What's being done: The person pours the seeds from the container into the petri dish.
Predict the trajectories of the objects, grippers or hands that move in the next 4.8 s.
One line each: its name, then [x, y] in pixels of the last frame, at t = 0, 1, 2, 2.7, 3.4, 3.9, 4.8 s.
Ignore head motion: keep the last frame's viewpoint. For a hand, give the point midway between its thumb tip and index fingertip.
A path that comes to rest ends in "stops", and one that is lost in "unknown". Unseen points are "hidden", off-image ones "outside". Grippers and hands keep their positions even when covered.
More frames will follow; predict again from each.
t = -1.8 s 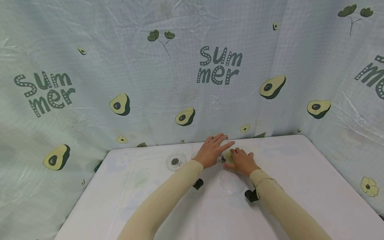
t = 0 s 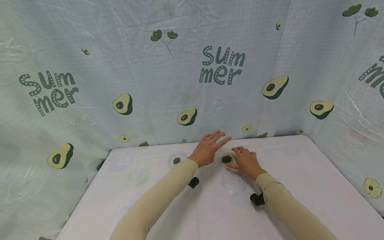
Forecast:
clear plastic seed container: [219, 146] [212, 145] [198, 144] [185, 146] [176, 148] [174, 149] [164, 150]
clear petri dish lid: [233, 182] [233, 182] [233, 182] [233, 182] [232, 181] [231, 179] [229, 163]
left hand: [219, 145] [211, 144] [195, 144] [181, 146] [172, 147] [170, 148] [160, 150]
right hand: [227, 157] [229, 163] [226, 175] [228, 186] [227, 183] [226, 178] [226, 162]

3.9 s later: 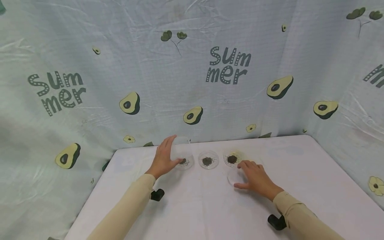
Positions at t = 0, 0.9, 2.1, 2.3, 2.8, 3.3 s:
clear plastic seed container: [181, 148] [171, 149] [167, 154] [167, 155] [163, 159] [162, 162]
clear petri dish lid: [238, 177] [235, 162] [232, 157] stops
left hand: [176, 148] [167, 149] [164, 153] [163, 154] [160, 156] [157, 158]
right hand: [233, 176] [232, 161] [229, 157] stops

